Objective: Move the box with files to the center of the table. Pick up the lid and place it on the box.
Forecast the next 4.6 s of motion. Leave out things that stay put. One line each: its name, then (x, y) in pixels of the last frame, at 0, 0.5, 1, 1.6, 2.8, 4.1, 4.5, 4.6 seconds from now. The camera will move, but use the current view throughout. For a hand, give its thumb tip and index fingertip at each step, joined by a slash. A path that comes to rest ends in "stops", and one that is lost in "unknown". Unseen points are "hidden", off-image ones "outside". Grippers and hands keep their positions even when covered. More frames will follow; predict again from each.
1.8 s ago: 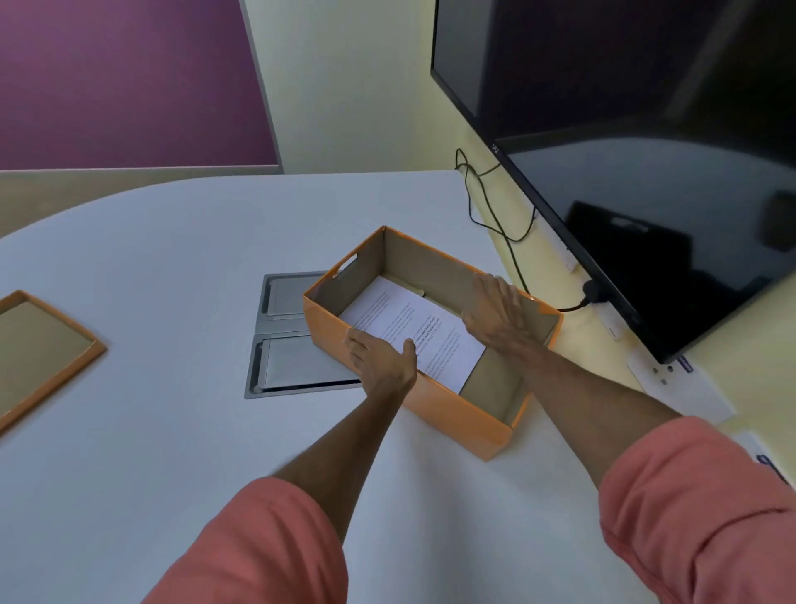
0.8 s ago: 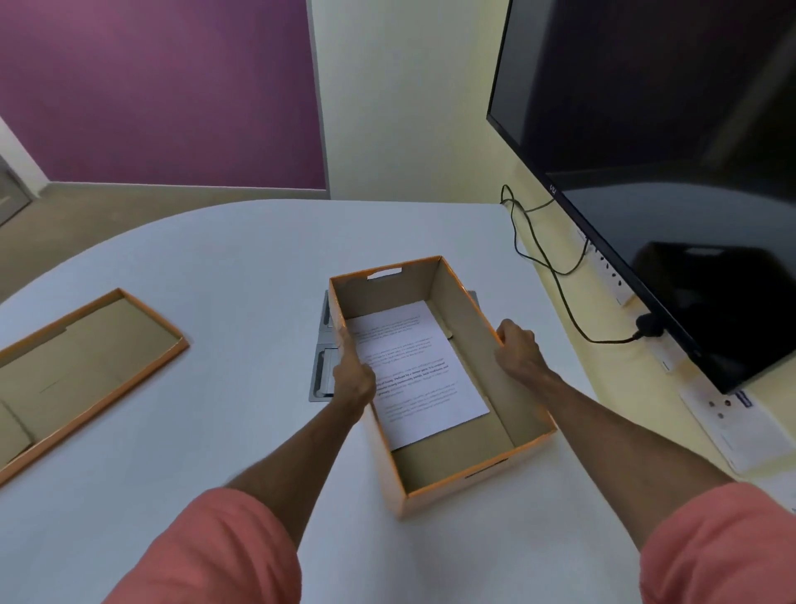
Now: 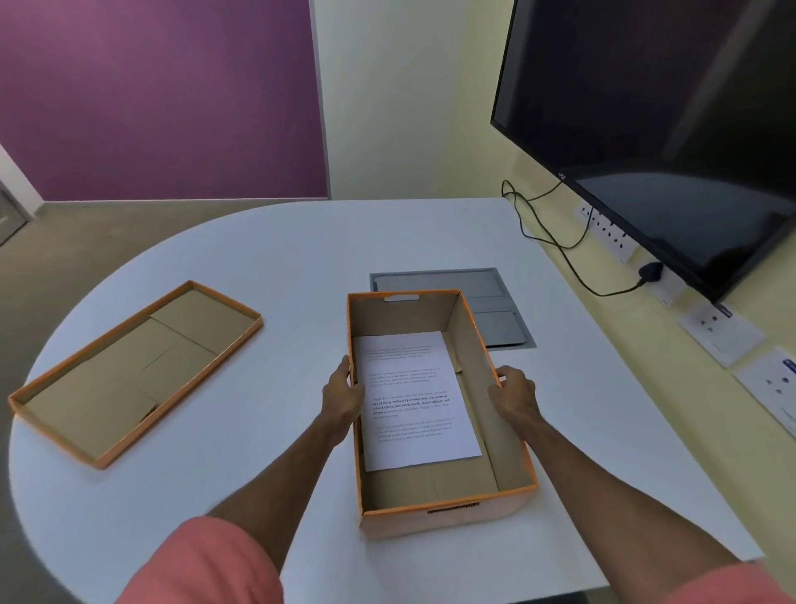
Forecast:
orange cardboard box: (429, 405) (422, 431) (428, 415) stops
orange box lid: (139, 370) (139, 370) (139, 370) (139, 370) (210, 382) (242, 393) (248, 362) (261, 342)
left hand: (361, 382)/(346, 356) (351, 408)/(337, 383) (340, 395)/(318, 369) (211, 377)/(185, 351) (130, 382)/(120, 364) (114, 380)/(111, 378) (119, 344)/(115, 348) (129, 329)/(127, 336)
right hand: (500, 388)/(497, 376) (490, 411)/(489, 401) (447, 373)/(465, 355) (272, 351)/(292, 315) (150, 393)/(170, 363) (244, 364)/(248, 351) (265, 325)/(261, 317) (279, 310)/(277, 297)

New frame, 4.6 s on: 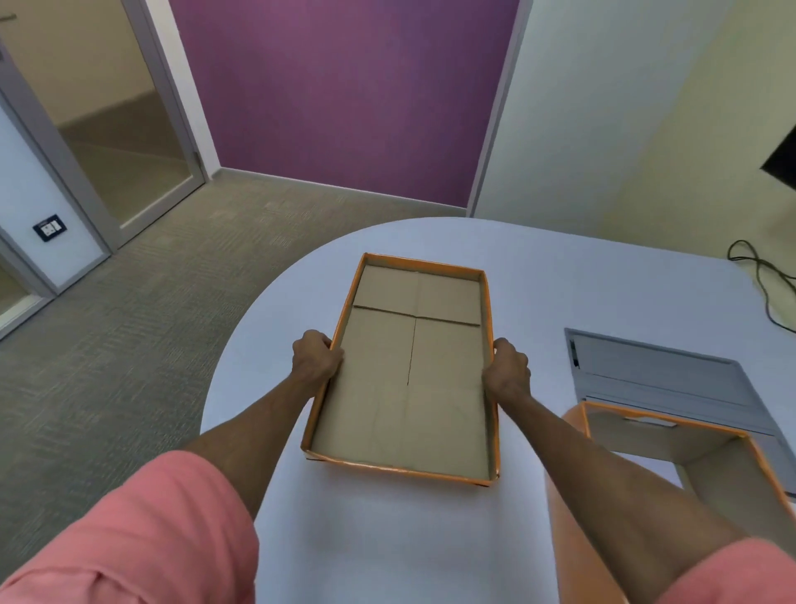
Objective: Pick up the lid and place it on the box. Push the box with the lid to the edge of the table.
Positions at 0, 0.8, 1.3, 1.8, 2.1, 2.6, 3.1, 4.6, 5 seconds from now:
orange box lid: (409, 367) (675, 419) outside outside outside (762, 440) (717, 508) outside outside
left hand: (337, 350)/(332, 357) (604, 368)/(598, 372) outside/(760, 330) (745, 362)/(690, 372) (683, 358)/(647, 379) (620, 368)/(627, 393) (624, 443)/(582, 419) outside/(610, 576) outside
right hand: (504, 373)/(497, 353) (779, 435)/(755, 417) outside/(771, 315) outside outside outside outside/(794, 461) outside outside

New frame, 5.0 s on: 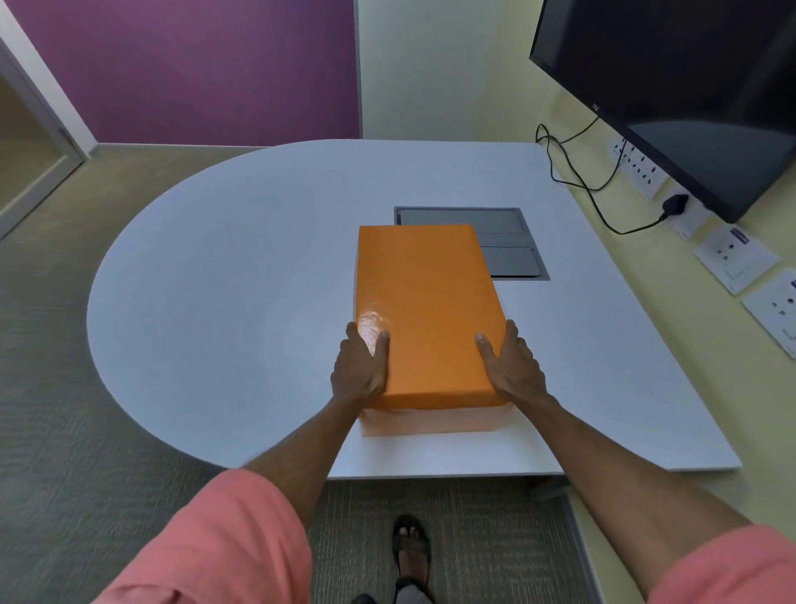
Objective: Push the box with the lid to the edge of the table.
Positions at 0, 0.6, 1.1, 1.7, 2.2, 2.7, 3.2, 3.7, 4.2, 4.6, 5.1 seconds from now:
orange cardboard box: (433, 421) (433, 421) (433, 421) hidden hidden (432, 438) (452, 435) (542, 438) (630, 455) (643, 466) (645, 466)
orange box lid: (428, 315) (426, 314) (428, 316) (428, 323) (428, 321) (430, 321) (458, 317) (566, 318) (647, 339) (666, 347) (670, 347)
left hand: (384, 331)/(354, 326) (385, 337)/(352, 325) (400, 273)/(372, 244) (410, 262)/(385, 245) (408, 261)/(384, 242) (390, 296)/(351, 289) (418, 287)/(382, 281) (530, 286)/(486, 280) (605, 307)/(561, 305) (626, 319)/(580, 316) (633, 317)/(586, 312)
right hand: (479, 335)/(507, 323) (474, 342)/(508, 325) (439, 270)/(468, 243) (433, 259)/(455, 236) (436, 261)/(456, 237) (464, 290)/(493, 290) (488, 289)/(514, 290) (603, 294)/(625, 293) (685, 311)/(693, 305) (704, 322)/(711, 315) (709, 323)/(716, 315)

